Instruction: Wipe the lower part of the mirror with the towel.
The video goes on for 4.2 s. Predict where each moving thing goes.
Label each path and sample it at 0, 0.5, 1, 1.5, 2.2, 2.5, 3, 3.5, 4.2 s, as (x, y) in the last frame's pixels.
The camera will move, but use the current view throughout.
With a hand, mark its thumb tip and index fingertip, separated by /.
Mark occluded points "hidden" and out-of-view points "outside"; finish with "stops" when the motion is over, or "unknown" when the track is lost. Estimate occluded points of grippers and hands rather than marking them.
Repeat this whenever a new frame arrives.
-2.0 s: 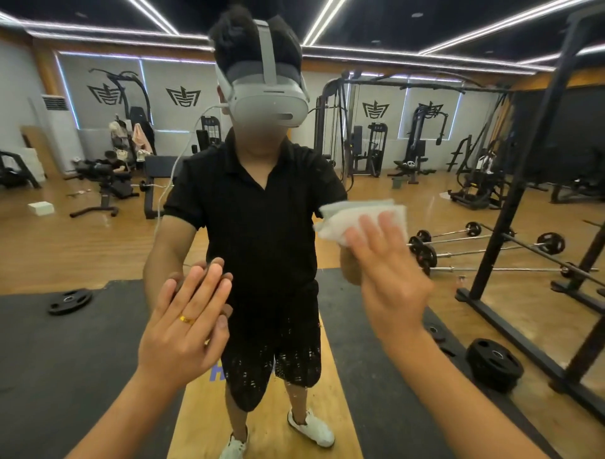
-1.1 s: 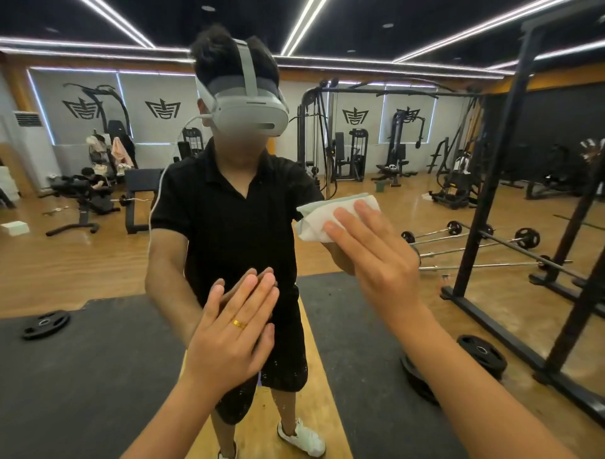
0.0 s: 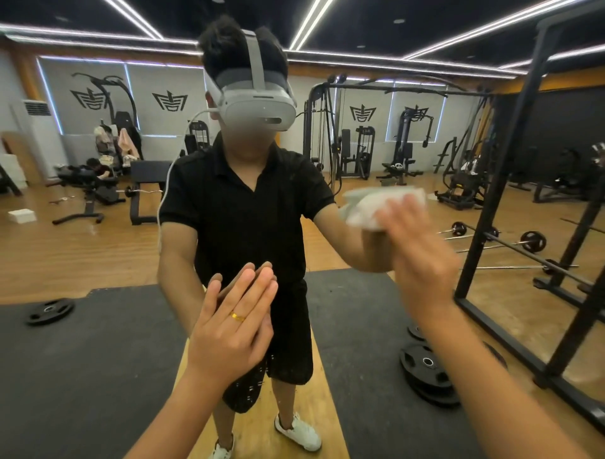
folded white towel: (383, 208) (388, 228) (390, 235) (475, 172) (442, 211) (444, 209) (421, 246) (454, 227) (454, 241)
left hand: (262, 305)/(269, 276) (263, 304)/(267, 275) (273, 308)/(274, 275) (342, 305)/(343, 274) (341, 307)/(345, 276) (341, 309)/(342, 279) (343, 310)/(348, 278) (340, 308)/(343, 276) (343, 309)/(342, 278)
right hand: (384, 230)/(382, 207) (385, 250)/(386, 229) (394, 251)/(387, 234) (477, 191)/(476, 168) (444, 231)/(442, 210) (451, 225)/(451, 203) (420, 262)/(422, 242) (450, 246)/(457, 226) (460, 255)/(460, 239)

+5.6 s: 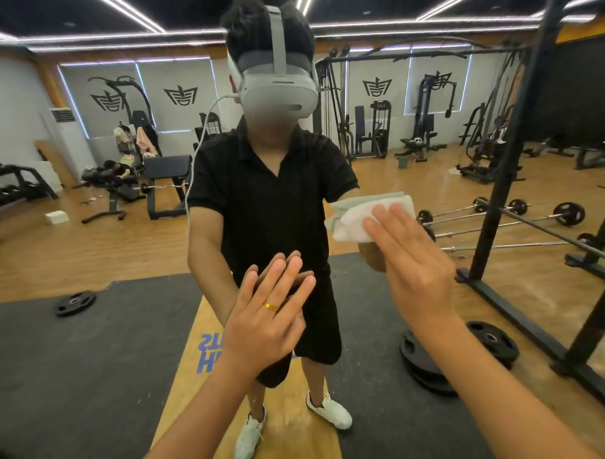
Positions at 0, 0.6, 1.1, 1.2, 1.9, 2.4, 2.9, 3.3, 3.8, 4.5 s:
folded white towel: (372, 218) (393, 211) (424, 171) (425, 167) (411, 217) (415, 232) (449, 209) (457, 210) (518, 167) (499, 207)
left hand: (293, 299)/(306, 269) (295, 298)/(306, 268) (297, 299)/(306, 269) (297, 300)/(308, 271) (295, 299)/(307, 268) (298, 299)/(305, 267) (300, 298)/(312, 265) (390, 301)/(400, 260) (418, 284)/(433, 251) (422, 281)/(439, 249)
right hand: (380, 236)/(373, 214) (397, 233)/(396, 206) (441, 187)/(435, 161) (435, 192)/(434, 162) (416, 236)/(413, 217) (423, 249)/(415, 232) (456, 228)/(449, 211) (468, 226)/(456, 205) (513, 197)/(524, 169) (511, 221)/(494, 207)

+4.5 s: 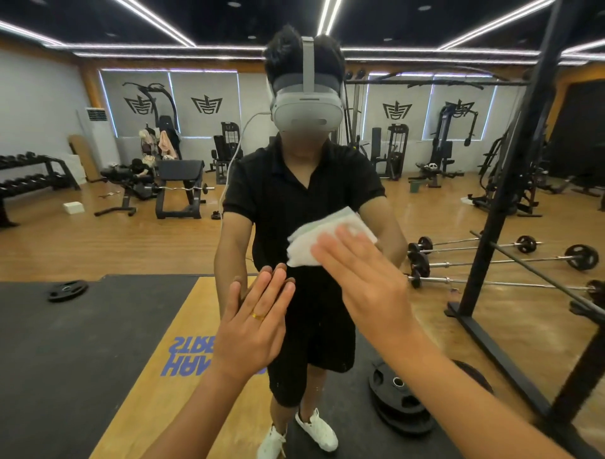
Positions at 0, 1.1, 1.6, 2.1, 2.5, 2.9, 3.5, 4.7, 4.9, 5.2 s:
folded white towel: (329, 238) (317, 227) (332, 237) (450, 176) (436, 224) (577, 162) (543, 178) (527, 212) (561, 188) (503, 252)
left hand: (278, 306)/(287, 275) (276, 308)/(286, 277) (277, 308)/(284, 277) (276, 308)/(286, 276) (277, 306)/(288, 275) (379, 293)/(380, 256) (381, 293)/(382, 257) (377, 294)/(381, 258) (386, 292)/(388, 255) (388, 289)/(378, 255)
right hand: (338, 254)/(324, 238) (325, 242)/(319, 220) (333, 252)/(322, 231) (441, 209)/(439, 187) (436, 243)/(442, 217) (583, 185)/(575, 158) (549, 200)/(540, 177) (535, 228)/(530, 209) (570, 207)/(561, 188) (503, 273)/(512, 250)

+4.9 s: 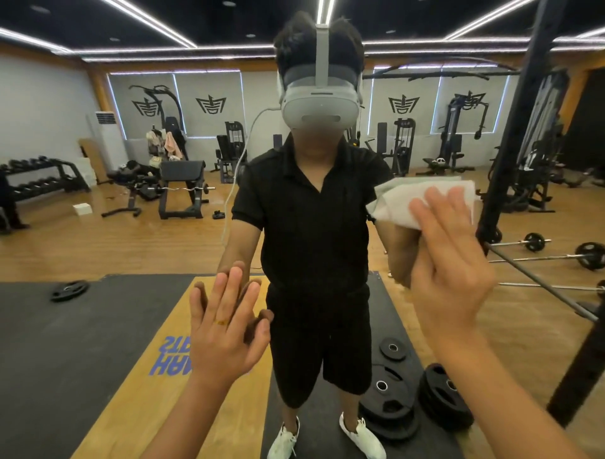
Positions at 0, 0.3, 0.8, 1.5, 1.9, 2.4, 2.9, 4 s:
folded white towel: (423, 203) (382, 270) (465, 224) (520, 201) (558, 190) (484, 260) (538, 150) (502, 219)
left hand: (263, 311)/(253, 274) (261, 308)/(249, 273) (348, 313)/(337, 275) (347, 312)/(343, 276) (351, 311)/(342, 274) (354, 312)/(347, 275) (352, 317)/(345, 277) (383, 317)/(373, 282)
right hand: (428, 225)/(426, 203) (386, 291)/(384, 269) (485, 247)/(472, 221) (516, 228)/(526, 202) (558, 214)/(565, 190) (480, 282)/(482, 261) (542, 172)/(548, 144) (509, 236)/(518, 212)

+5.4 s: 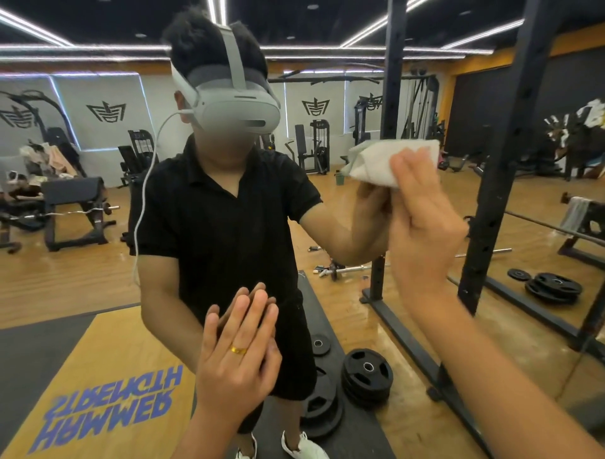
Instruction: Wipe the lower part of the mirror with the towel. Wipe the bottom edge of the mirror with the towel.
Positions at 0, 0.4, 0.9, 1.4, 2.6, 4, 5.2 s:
folded white towel: (393, 162) (284, 167) (381, 234) (383, 242) (395, 213) (457, 211) (531, 187)
left hand: (265, 331)/(267, 302) (266, 331)/(270, 298) (264, 331)/(269, 297) (267, 330)/(270, 295) (311, 301)/(306, 261) (383, 286)/(384, 250) (473, 258)/(473, 228)
right hand: (392, 189)/(395, 164) (290, 193)/(281, 163) (391, 258)/(393, 234) (385, 263)/(388, 238) (393, 234)/(395, 209) (461, 230)/(473, 204) (539, 201)/(541, 182)

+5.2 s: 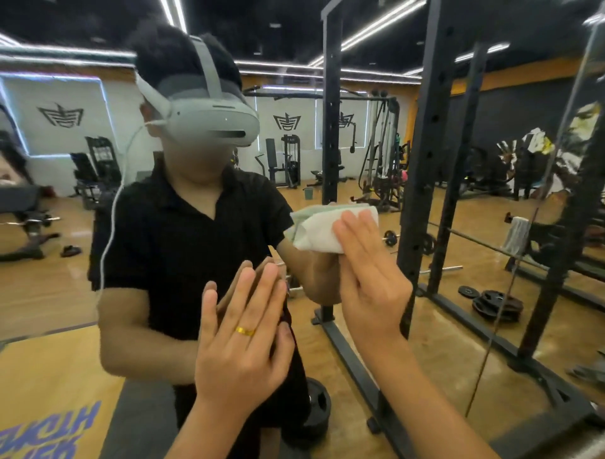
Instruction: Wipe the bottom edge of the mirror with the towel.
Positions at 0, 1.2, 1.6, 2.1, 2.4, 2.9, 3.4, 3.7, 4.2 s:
folded white towel: (333, 228) (396, 176) (408, 189) (422, 186) (413, 255) (433, 249) (467, 237) (500, 196) (513, 187)
left hand: (277, 315)/(274, 277) (276, 310)/(274, 278) (275, 307)/(273, 279) (276, 308)/(273, 278) (273, 306)/(271, 275) (373, 296)/(378, 268) (371, 295)/(373, 271) stops
right hand: (340, 245)/(345, 221) (401, 195)/(404, 167) (422, 205)/(424, 179) (439, 202)/(439, 180) (417, 275)/(427, 251) (435, 271)/(448, 246) (466, 259)/(484, 234) (512, 219)/(529, 196) (527, 209)/(545, 187)

